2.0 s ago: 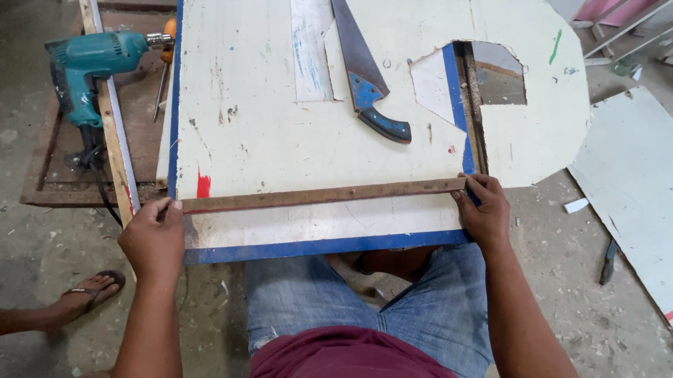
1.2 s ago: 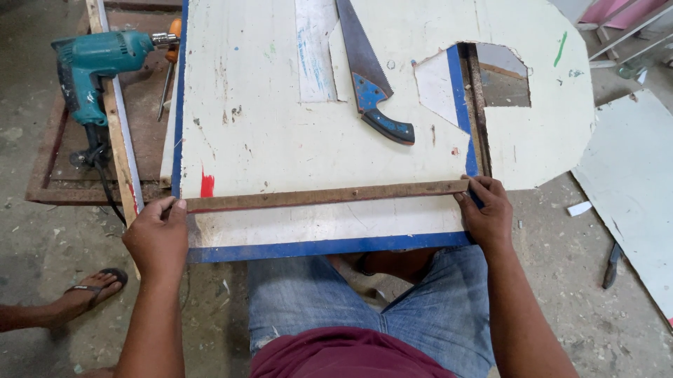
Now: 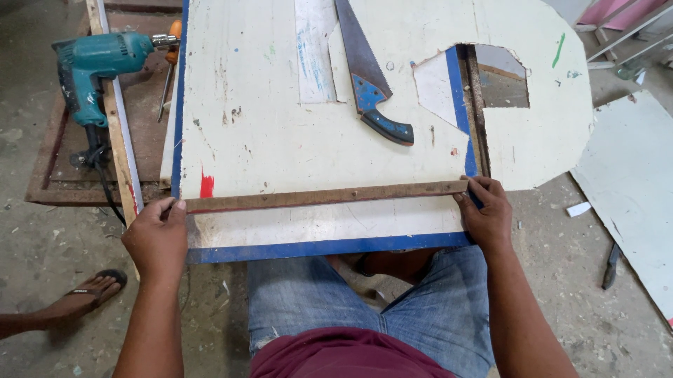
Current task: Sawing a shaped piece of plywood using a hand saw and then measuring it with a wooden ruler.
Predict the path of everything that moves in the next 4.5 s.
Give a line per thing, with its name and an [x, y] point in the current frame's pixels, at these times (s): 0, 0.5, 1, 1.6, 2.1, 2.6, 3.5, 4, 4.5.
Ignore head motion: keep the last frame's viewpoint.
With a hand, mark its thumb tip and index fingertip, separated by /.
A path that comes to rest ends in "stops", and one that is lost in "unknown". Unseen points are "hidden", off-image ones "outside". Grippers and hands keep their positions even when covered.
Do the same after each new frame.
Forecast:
right hand: [457, 195]/[465, 176] [457, 194]/[465, 177] [457, 195]/[464, 177] [457, 195]/[464, 177] [457, 195]/[465, 176] [457, 195]/[465, 177] [456, 195]/[464, 177] [461, 190]/[477, 159] [411, 196]/[421, 162]

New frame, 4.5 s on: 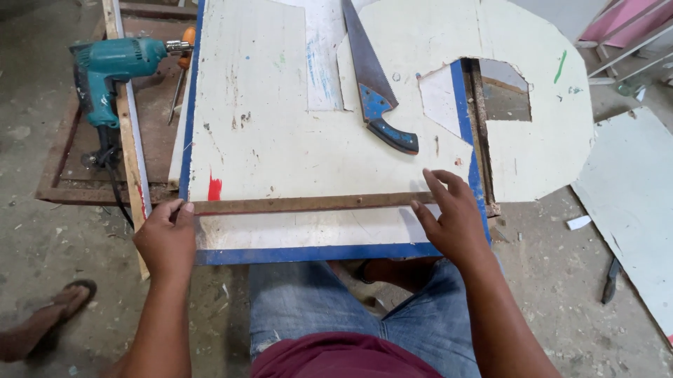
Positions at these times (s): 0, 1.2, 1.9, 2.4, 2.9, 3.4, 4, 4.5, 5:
hand saw with blue and black handle: [374, 89] [374, 85] [253, 135] [206, 144] [166, 135] [165, 131] [155, 139] stops
left hand: [187, 207]/[181, 202] [192, 203]/[183, 201] [250, 200]/[257, 184] [191, 217]/[201, 192] [149, 172]/[164, 177] [82, 182]/[153, 193] [173, 213]/[180, 217] [187, 202]/[192, 205] [184, 205]/[185, 207]
right hand: [415, 203]/[425, 171] [397, 152]/[406, 127] [278, 236]/[284, 219] [286, 324]/[265, 283] [363, 316]/[357, 294] [359, 307]/[354, 289] [361, 309]/[356, 288] [398, 276]/[394, 259] [440, 203]/[445, 184]

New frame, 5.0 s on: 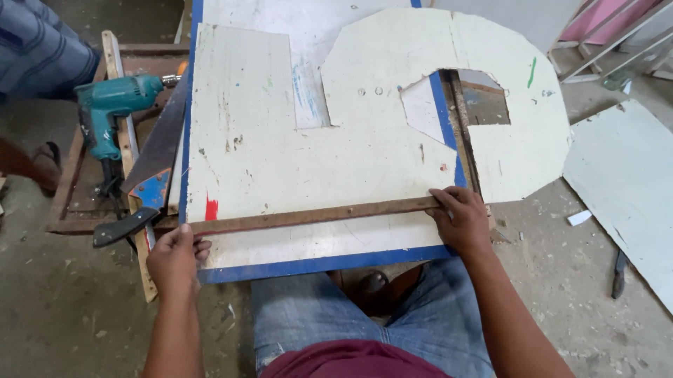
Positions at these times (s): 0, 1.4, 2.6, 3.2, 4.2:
right hand: [430, 209]/[433, 191] [431, 212]/[442, 190] [431, 212]/[441, 190] [430, 212]/[441, 190] [435, 211]/[450, 185]

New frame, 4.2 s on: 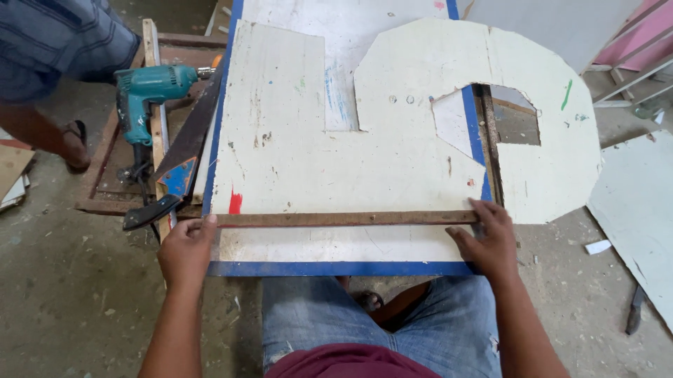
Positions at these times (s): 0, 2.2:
brown wooden ruler strip: [347, 218] [399, 243]
white shaped plywood cutout: [389, 142] [438, 157]
white board with blue border: [345, 119] [397, 122]
left hand: [215, 218]/[203, 225] [262, 224]/[268, 240]

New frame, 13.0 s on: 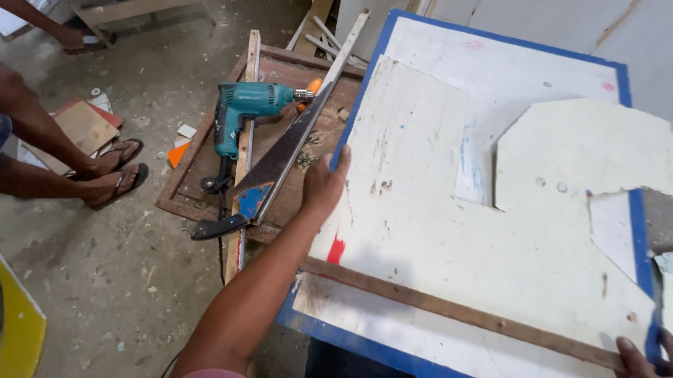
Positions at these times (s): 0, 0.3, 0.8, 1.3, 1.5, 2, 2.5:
brown wooden ruler strip: [452, 311] [427, 301] [427, 302] [423, 304] [425, 294] [441, 295] [437, 289]
white shaped plywood cutout: [520, 226] [496, 222] [497, 226] [495, 226] [492, 220] [510, 222] [509, 219]
white board with blue border: [475, 181] [454, 178] [454, 180] [451, 182] [451, 177] [468, 181] [466, 176]
left hand: [347, 146]/[336, 157] [333, 152]/[317, 158] [329, 166]/[306, 162] [324, 167]/[302, 165] [325, 161]/[303, 159] [342, 162]/[320, 161] [340, 157]/[319, 158]
right hand: [614, 334]/[637, 322] [584, 326]/[627, 316] [576, 317]/[616, 314] [575, 321]/[613, 315] [574, 310]/[607, 304] [590, 314]/[627, 316] [599, 308]/[611, 314]

